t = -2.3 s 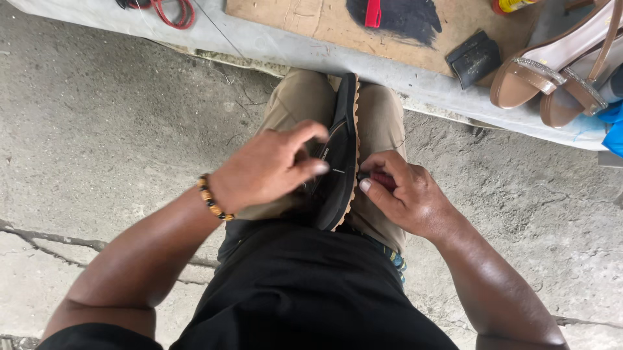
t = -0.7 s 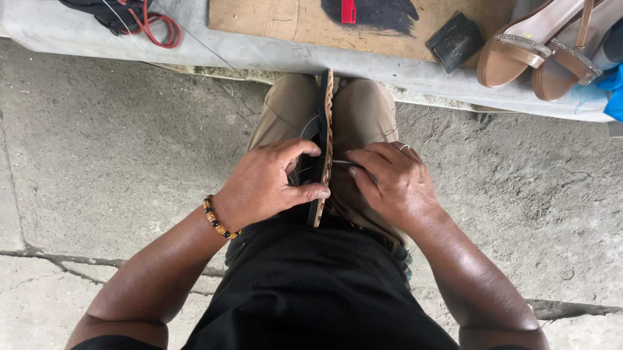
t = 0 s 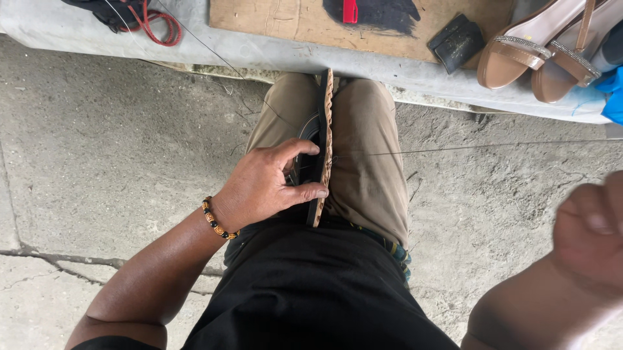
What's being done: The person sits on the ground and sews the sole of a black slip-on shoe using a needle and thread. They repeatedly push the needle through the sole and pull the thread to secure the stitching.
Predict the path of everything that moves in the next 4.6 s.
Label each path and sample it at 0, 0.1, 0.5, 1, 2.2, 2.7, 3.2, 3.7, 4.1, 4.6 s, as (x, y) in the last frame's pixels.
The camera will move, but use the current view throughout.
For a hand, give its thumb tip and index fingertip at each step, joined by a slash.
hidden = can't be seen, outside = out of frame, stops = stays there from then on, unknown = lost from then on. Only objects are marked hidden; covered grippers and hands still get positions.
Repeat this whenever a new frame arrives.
black flip-flop with tan sole: (323, 151) (326, 150) (324, 149) (325, 148) (318, 150) (335, 146) (339, 149) (336, 156) (339, 155) (334, 156)
red-handled stitching awl: (557, 192) (601, 198) (356, 163) (350, 173) (357, 187) (379, 190) (375, 175) (363, 171) (365, 173) (388, 173)
thin dark sewing thread: (438, 149) (410, 154) (342, 164) (376, 120) (364, 126) (364, 126) (364, 126) (304, 165) (322, 163) (357, 165)
left hand: (326, 194)/(317, 153) (329, 190)/(314, 152) (299, 169)/(298, 165) (313, 170)/(317, 163) (315, 190)/(307, 165) (339, 197)/(334, 176) (344, 193)/(338, 172) (305, 166)/(302, 160) (328, 165)/(335, 162) (339, 170)/(343, 152)
right hand: outside (613, 206)/(614, 212) (345, 174)/(344, 178) (338, 173)/(346, 188) (345, 192)/(346, 178) (372, 194)/(369, 186) (361, 181)/(360, 171) (361, 174)/(361, 165) (361, 180)/(362, 186) (352, 183)/(384, 174)

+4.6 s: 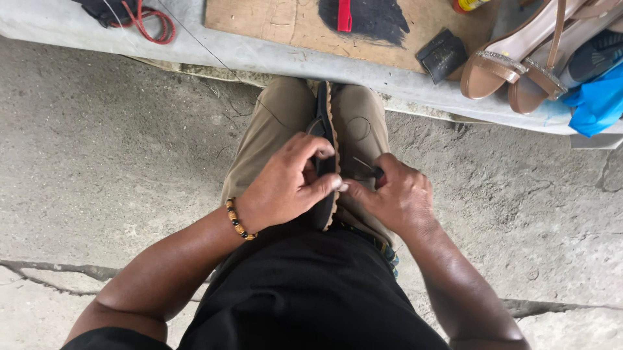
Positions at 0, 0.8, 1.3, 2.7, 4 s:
red-handled stitching awl: (378, 175) (354, 174) (361, 181) (349, 182) (364, 191)
thin dark sewing thread: (349, 167) (284, 132) (334, 176) (360, 164) (369, 165)
left hand: (332, 171)/(337, 153) (266, 133)/(268, 121) (306, 178)/(310, 161) (313, 178)/(278, 162) (320, 195)/(316, 175)
right hand: (344, 185)/(374, 176) (347, 174)/(344, 160) (356, 184)/(352, 170) (336, 176)/(344, 188) (355, 195)/(351, 183)

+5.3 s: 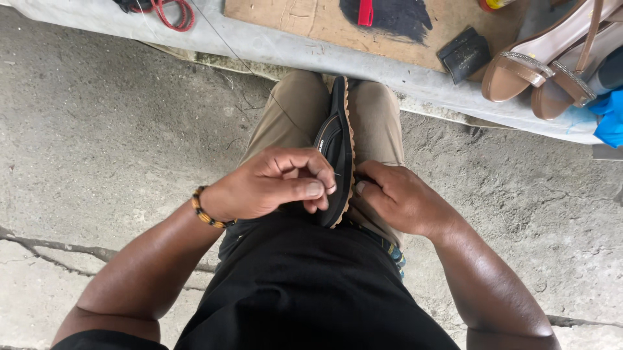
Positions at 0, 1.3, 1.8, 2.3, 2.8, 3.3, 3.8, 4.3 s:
red-handled stitching awl: (360, 178) (375, 185) (374, 186) (610, 227) (357, 185) (372, 181) (358, 200) (368, 200)
thin dark sewing thread: (326, 177) (418, 173) (324, 174) (452, 174) (396, 173) (392, 166) stops
left hand: (322, 185)/(327, 191) (333, 196)/(321, 155) (314, 171)/(314, 174) (313, 170)/(296, 184) (323, 182)/(328, 166) (338, 191)/(315, 173) (322, 199)/(310, 173) (329, 197)/(321, 174)
right hand: (361, 181)/(355, 177) (377, 191)/(361, 193) (366, 187)/(365, 173) (619, 241)/(605, 199) (347, 186)/(356, 192) (362, 191)/(360, 172) (345, 203)/(345, 187) (360, 199)/(359, 188)

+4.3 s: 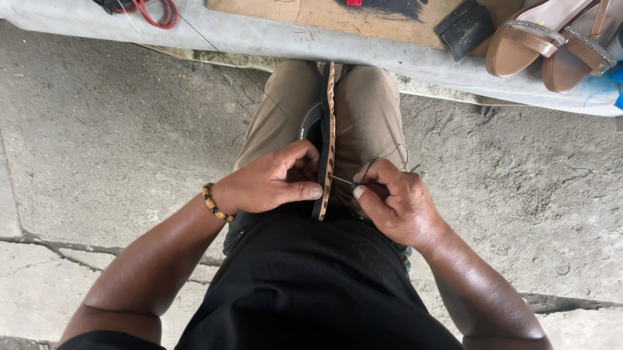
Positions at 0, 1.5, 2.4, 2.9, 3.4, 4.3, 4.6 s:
black flip-flop with tan sole: (325, 142) (339, 151) (330, 151) (331, 152) (329, 155) (326, 145) (326, 147)
red-handled stitching awl: (368, 189) (367, 167) (387, 185) (377, 174) (471, 207) (362, 160) (363, 167)
thin dark sewing thread: (389, 154) (326, 163) (369, 168) (353, 167) (403, 177) (347, 163) (348, 162)
left hand: (326, 188)/(318, 165) (332, 174)/(341, 167) (335, 190)/(321, 148) (294, 148)/(296, 147) (336, 200)/(340, 149) (336, 152)/(336, 141) (337, 152)/(337, 145)
right hand: (359, 188)/(358, 177) (364, 170)/(362, 177) (391, 188)/(370, 191) (367, 176)/(367, 161) (485, 231)/(453, 214) (351, 167)/(349, 187) (335, 193)/(344, 210)

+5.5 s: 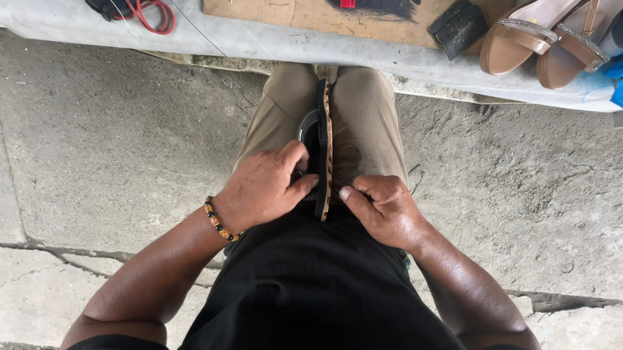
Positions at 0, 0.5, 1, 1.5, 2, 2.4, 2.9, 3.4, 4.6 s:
black flip-flop with tan sole: (321, 151) (322, 151) (319, 151) (327, 148) (333, 140) (338, 153) (337, 149) (337, 152) (325, 154)
red-handled stitching awl: (363, 193) (363, 189) (359, 196) (373, 195) (370, 185) (369, 182) (365, 182) (374, 190) (368, 193)
thin dark sewing thread: (347, 160) (349, 157) (349, 157) (349, 157) (330, 166) (315, 174) (333, 185) (338, 183) (346, 181)
left hand: (313, 178)/(304, 165) (328, 201)/(313, 174) (317, 200)/(307, 176) (330, 192)/(325, 169) (352, 195)/(338, 171) (304, 173)/(302, 169) (335, 202)/(337, 186) (328, 192)/(340, 183) (307, 176)/(303, 181)
right hand: (346, 186)/(365, 210) (366, 197)/(356, 173) (345, 201)/(347, 185) (364, 195)/(364, 185) (363, 186)/(360, 179) (369, 182)/(364, 173) (353, 188)/(357, 181) (352, 192)/(369, 183) (366, 199)/(358, 180)

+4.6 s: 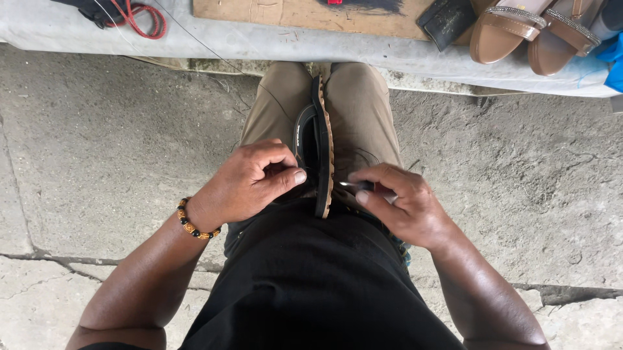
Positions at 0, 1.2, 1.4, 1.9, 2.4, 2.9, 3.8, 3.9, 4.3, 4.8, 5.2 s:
black flip-flop with tan sole: (319, 148) (320, 146) (321, 147) (302, 162) (311, 173) (310, 172) (333, 167) (333, 166) (343, 166) (340, 171) (341, 171)
red-handled stitching awl: (364, 186) (359, 187) (357, 181) (529, 180) (365, 186) (359, 195) (371, 191) (369, 188) (370, 181) stops
thin dark sewing thread: (341, 175) (380, 164) (382, 167) (436, 158) (374, 164) (265, 116) (265, 116) (265, 116) (329, 187) (328, 172) (327, 167)
left hand: (302, 171)/(298, 176) (322, 179)/(294, 170) (320, 179)/(289, 170) (309, 180)/(287, 164) (318, 206)/(297, 180) (302, 189)/(298, 165) (345, 199)/(336, 179) (338, 196)/(333, 171) (320, 188)/(329, 190) (321, 169)/(331, 166) (325, 168)/(331, 150)
right hand: (362, 192)/(353, 174) (338, 185)/(347, 199) (340, 182)/(348, 199) (546, 157)/(581, 95) (371, 190)/(355, 201) (352, 197)/(350, 184) (361, 193)/(359, 185) (362, 190)/(360, 178) (371, 181)/(364, 171) (364, 187)/(356, 178) (363, 186)/(354, 177)

